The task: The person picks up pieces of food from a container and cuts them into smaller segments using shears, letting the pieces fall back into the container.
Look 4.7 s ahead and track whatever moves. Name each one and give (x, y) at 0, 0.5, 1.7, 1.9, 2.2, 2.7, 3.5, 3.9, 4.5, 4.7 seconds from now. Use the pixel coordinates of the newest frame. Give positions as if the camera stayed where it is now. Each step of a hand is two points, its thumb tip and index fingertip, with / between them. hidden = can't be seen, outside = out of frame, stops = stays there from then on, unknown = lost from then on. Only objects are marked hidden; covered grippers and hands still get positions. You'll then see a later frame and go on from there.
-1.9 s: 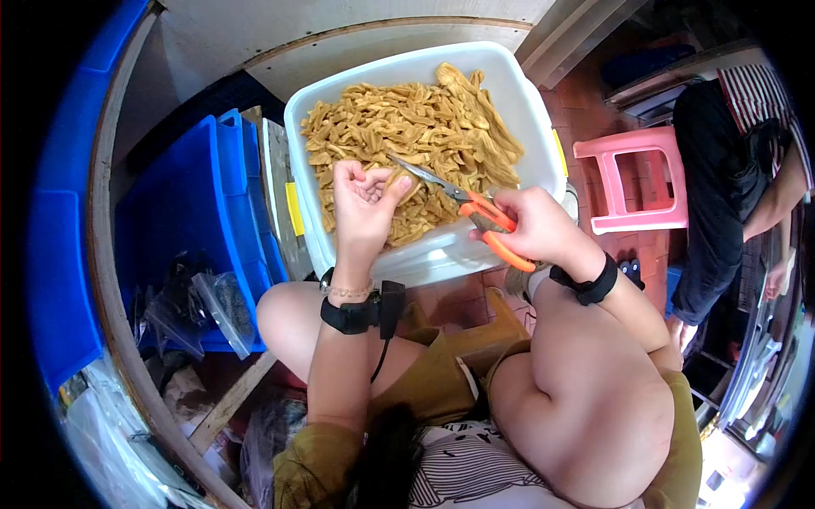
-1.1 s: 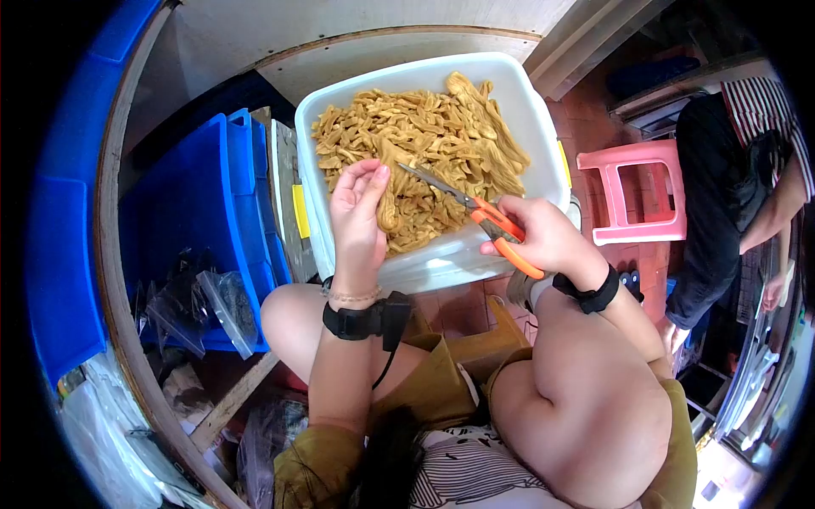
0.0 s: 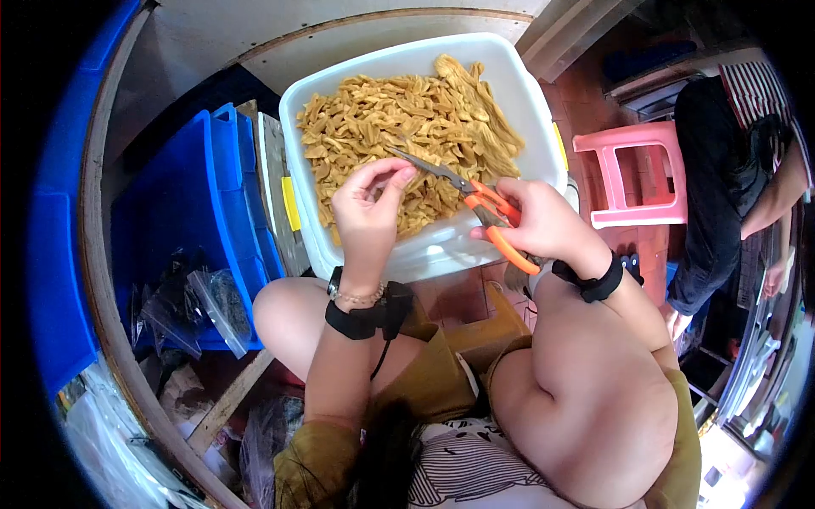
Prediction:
orange-handled shears: (466, 188) (470, 179) (465, 188) (464, 188) (467, 192) (480, 165) (467, 178) (486, 137) (479, 148) (500, 131)
long yellow-brown food strip: (390, 183) (406, 176) (391, 181) (389, 183) (389, 185) (385, 180) (397, 159) (433, 178) (450, 199) (449, 190)
left hand: (407, 168)/(405, 162) (403, 163)/(402, 158) (414, 165)/(410, 158) (413, 169)/(376, 159) (411, 171)/(366, 162) (378, 157)/(350, 156) (410, 161)/(404, 141) (449, 181)/(429, 166) (425, 175)/(445, 168) (428, 165)/(441, 163)
right hand: (477, 234)/(510, 214) (479, 218)/(518, 214) (471, 238)/(504, 209) (476, 239)/(506, 209) (486, 232)/(519, 215) (489, 214)/(519, 197) (484, 220)/(510, 206) (467, 200)/(485, 177) (472, 215)/(469, 194) (480, 198)/(482, 177)

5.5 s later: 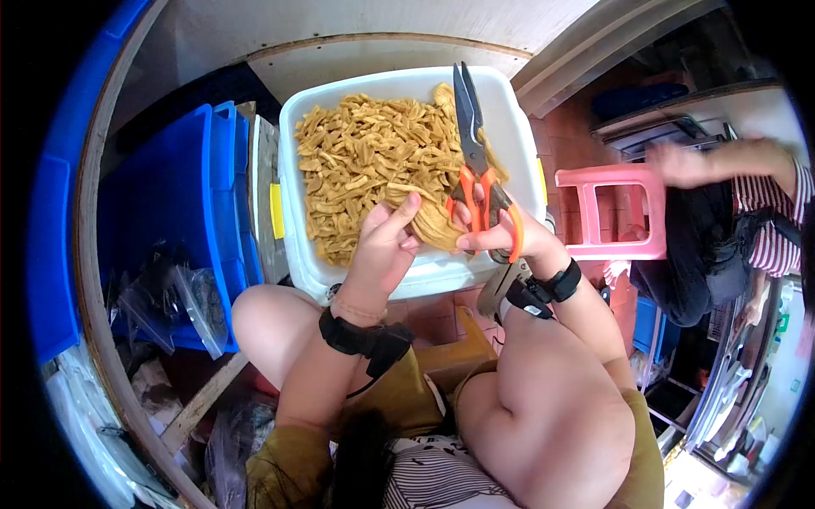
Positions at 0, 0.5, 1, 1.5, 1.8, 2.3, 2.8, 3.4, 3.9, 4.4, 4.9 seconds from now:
orange-handled shears: (476, 159) (466, 172) (459, 186) (443, 201) (447, 201) (446, 206) (448, 211) (444, 210) (454, 192) (443, 202) (450, 202)
long yellow-brown food strip: (430, 219) (420, 205) (346, 178) (348, 181) (365, 178) (391, 191) (387, 193) (391, 197) (374, 181) (360, 190) (372, 205)
left hand: (408, 192)/(423, 185) (393, 179)/(403, 174) (330, 169)/(350, 153) (359, 176)/(363, 166) (362, 177)/(377, 162) (392, 190)/(398, 185) (383, 189)/(387, 183) (394, 193)/(392, 193) (367, 178)/(365, 172) (373, 177)/(370, 173) (392, 190)/(396, 191)
right hand: (460, 241)/(464, 214) (444, 236)/(453, 215) (463, 227)/(482, 191) (451, 250)/(483, 220) (453, 248)/(482, 218) (450, 255)/(475, 214) (464, 251)/(499, 235) (445, 250)/(483, 236) (460, 233)/(489, 223) (450, 248)/(477, 223) (453, 245)/(475, 205)

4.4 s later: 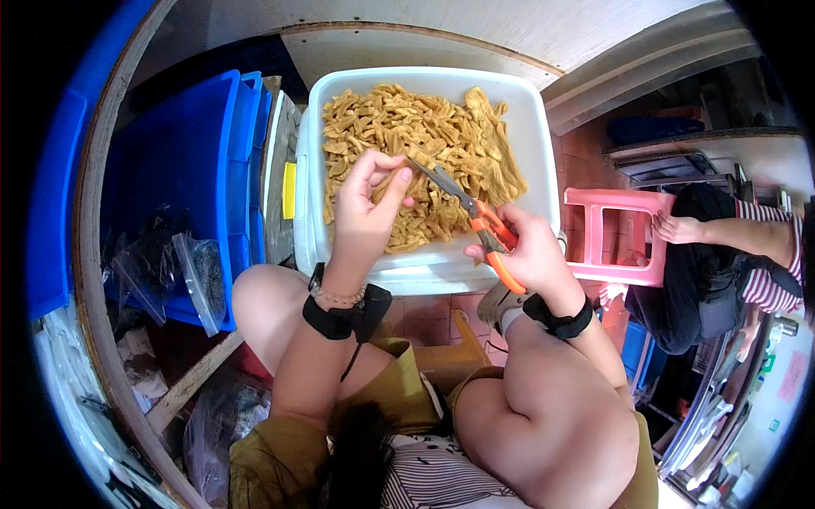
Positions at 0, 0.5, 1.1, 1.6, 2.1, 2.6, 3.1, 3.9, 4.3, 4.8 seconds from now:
long yellow-brown food strip: (392, 181) (402, 198) (398, 198) (390, 185) (403, 205) (417, 199) (398, 174) (394, 181) (392, 188) (397, 190)
left hand: (407, 169)/(404, 165) (425, 185)/(428, 187) (419, 187)/(415, 186) (410, 176)/(390, 170) (425, 193)/(416, 185) (416, 190)/(410, 186) (405, 166)/(400, 151) (405, 169)/(404, 154) (411, 172)/(413, 160) (423, 184)/(420, 167)
right hand: (471, 251)/(499, 229) (474, 248)/(500, 212) (492, 250)/(520, 237) (497, 245)/(517, 239) (485, 246)/(510, 238) (498, 238)/(517, 236) (475, 246)/(510, 235) (471, 258)/(504, 240) stops

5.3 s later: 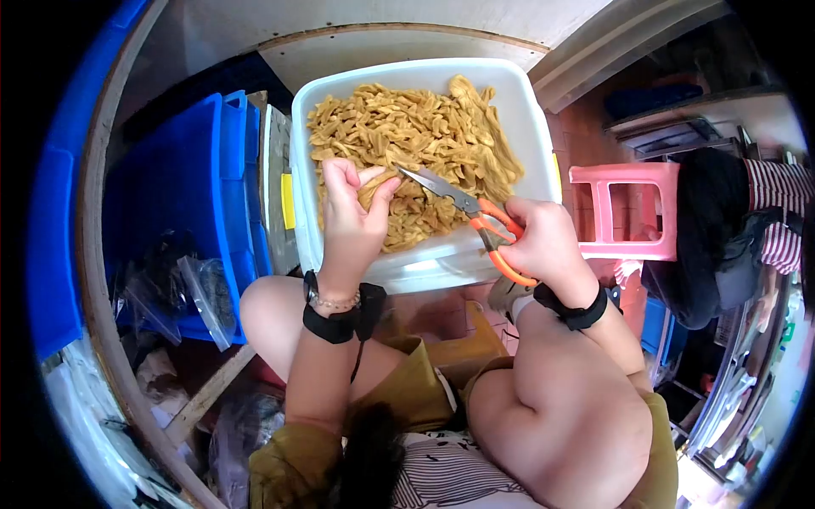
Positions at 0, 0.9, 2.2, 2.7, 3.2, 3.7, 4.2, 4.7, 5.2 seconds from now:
long yellow-brown food strip: (376, 186) (372, 177) (371, 165) (376, 179) (387, 186) (372, 182) (384, 189) (371, 182) (372, 176)
left hand: (391, 176)/(359, 174) (385, 171)/(372, 166) (373, 160)/(366, 154) (394, 166)/(386, 157) (411, 172)/(410, 164) (394, 168)/(388, 159) (407, 178)/(378, 164) (391, 172)/(370, 163) (385, 170)/(385, 136)
right hand: (500, 237)/(518, 227) (463, 248)/(503, 229) (470, 240)/(507, 218) (456, 251)/(493, 223) (448, 252)/(491, 229) (463, 238)/(498, 228) (475, 243)/(502, 231) (473, 234)/(500, 233) (472, 234)/(496, 226)

